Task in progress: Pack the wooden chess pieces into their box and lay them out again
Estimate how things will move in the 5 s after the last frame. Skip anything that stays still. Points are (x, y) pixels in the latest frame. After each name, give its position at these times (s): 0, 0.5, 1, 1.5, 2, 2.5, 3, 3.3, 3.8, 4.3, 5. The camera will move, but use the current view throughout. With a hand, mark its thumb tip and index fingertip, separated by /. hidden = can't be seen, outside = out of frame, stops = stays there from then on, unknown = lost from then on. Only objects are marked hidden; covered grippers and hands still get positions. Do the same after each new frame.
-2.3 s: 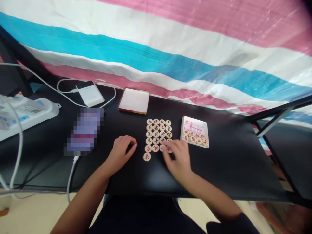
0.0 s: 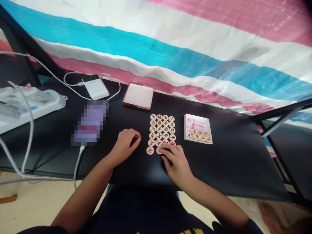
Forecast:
round wooden chess piece, red soldier: (159, 150) (154, 159) (151, 161) (149, 159) stops
right hand: (165, 156)/(157, 151) (163, 166)/(150, 162) (150, 167)/(152, 158) (155, 165)/(150, 159) (152, 164)/(151, 158) (152, 164)/(151, 157) (152, 163)/(151, 157) (151, 164)/(151, 157) (175, 145)/(175, 143) (193, 131)/(193, 128) (190, 134)/(190, 130)

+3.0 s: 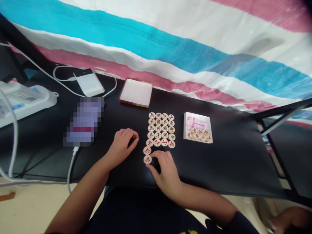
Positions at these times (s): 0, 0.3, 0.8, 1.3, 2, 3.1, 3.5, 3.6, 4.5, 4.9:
round wooden chess piece, red horse: hidden hidden hidden hidden (192, 131) (148, 170) stops
left hand: (137, 139)/(137, 140) (140, 141)/(139, 141) (146, 148)/(141, 144) (145, 159)/(142, 145) (143, 145)/(142, 145) (144, 148)/(143, 146) (144, 150)/(144, 146) (144, 151)/(144, 147) (146, 157)/(144, 148) (145, 159)/(144, 148)
right hand: (151, 165)/(150, 158) (150, 165)/(149, 158) (176, 146)/(175, 144) (193, 130)/(194, 127) (191, 135)/(191, 130) (148, 175)/(151, 170) (151, 169)/(153, 167) (155, 164)/(154, 163) (154, 164)/(154, 160) (151, 176)/(155, 168)

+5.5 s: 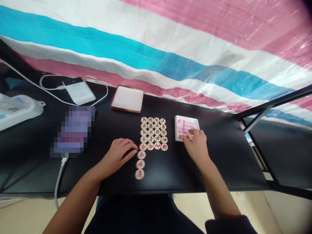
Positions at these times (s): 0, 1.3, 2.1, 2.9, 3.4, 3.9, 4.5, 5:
round wooden chess piece, red chariot: hidden (150, 163) (148, 156) stops
round wooden chess piece, red general: (189, 134) (189, 134) (189, 134) (189, 135) (189, 136) (165, 154) (149, 164) (149, 164)
right hand: (183, 137)/(186, 134) (156, 168)/(149, 162) (153, 159)/(150, 157) (179, 139)/(178, 138) (187, 136)/(190, 136) (168, 156)/(168, 155) (153, 170)/(154, 166) (193, 132)/(195, 132)

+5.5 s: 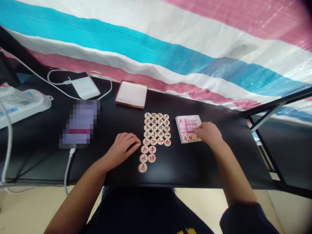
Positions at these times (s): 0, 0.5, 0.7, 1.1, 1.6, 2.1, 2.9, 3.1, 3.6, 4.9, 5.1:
round wooden chess piece, red elephant: (198, 129) (159, 163) (158, 166) (152, 167) stops
round wooden chess piece, red soldier: (197, 137) (197, 137) (197, 137) (197, 137) (197, 137) (189, 138) (178, 139) (159, 152) (160, 150) stops
round wooden chess piece, red advisor: (202, 136) (202, 136) (202, 136) (202, 136) (202, 136) hidden hidden hidden hidden (193, 138) (164, 157)
right hand: (195, 129)/(199, 130) (161, 169)/(161, 164) (160, 171)/(160, 165) (158, 172)/(155, 167) (157, 169)/(152, 164) (194, 133)/(194, 130) (181, 142)/(180, 137) (159, 156)/(159, 148) (163, 154)/(158, 149) (192, 142)/(194, 139) (166, 160)/(169, 156)

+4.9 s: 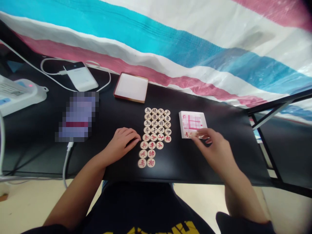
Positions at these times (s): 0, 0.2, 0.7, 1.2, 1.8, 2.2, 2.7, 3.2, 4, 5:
round wooden chess piece, red advisor: (194, 135) (164, 154) (160, 154) stops
round wooden chess piece, red horse: (187, 134) (187, 134) (187, 134) (188, 135) (189, 136) (190, 136) (187, 134) (173, 148) (172, 147) (167, 147)
round wooden chess piece, red cannon: (191, 135) (191, 135) (191, 135) hidden hidden hidden hidden hidden hidden (198, 134)
right hand: (193, 139)/(194, 135) (166, 156)/(168, 153) (164, 158)/(166, 156) (187, 133)/(187, 133) (188, 137)/(186, 136) (188, 139)/(189, 135) (186, 137)/(186, 132) (178, 141)/(179, 136) (177, 146)/(176, 141) (193, 135)/(198, 136)

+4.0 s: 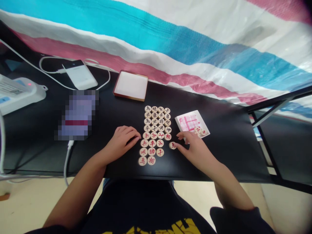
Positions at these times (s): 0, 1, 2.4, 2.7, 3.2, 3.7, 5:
round wooden chess piece, red cannon: hidden (199, 132) (170, 157) (169, 155) (169, 154) stops
round wooden chess piece, red cannon: hidden hidden (186, 141) (170, 164) (160, 162) stops
round wooden chess piece, red chariot: (204, 133) (204, 133) (204, 133) (204, 133) (204, 133) (203, 132) (168, 161)
right hand: (177, 144)/(177, 138) (193, 133)/(198, 134) (188, 146)/(188, 143) (172, 170)/(170, 166) (163, 168)/(161, 160) (202, 132)/(203, 128) (170, 166)/(168, 157)

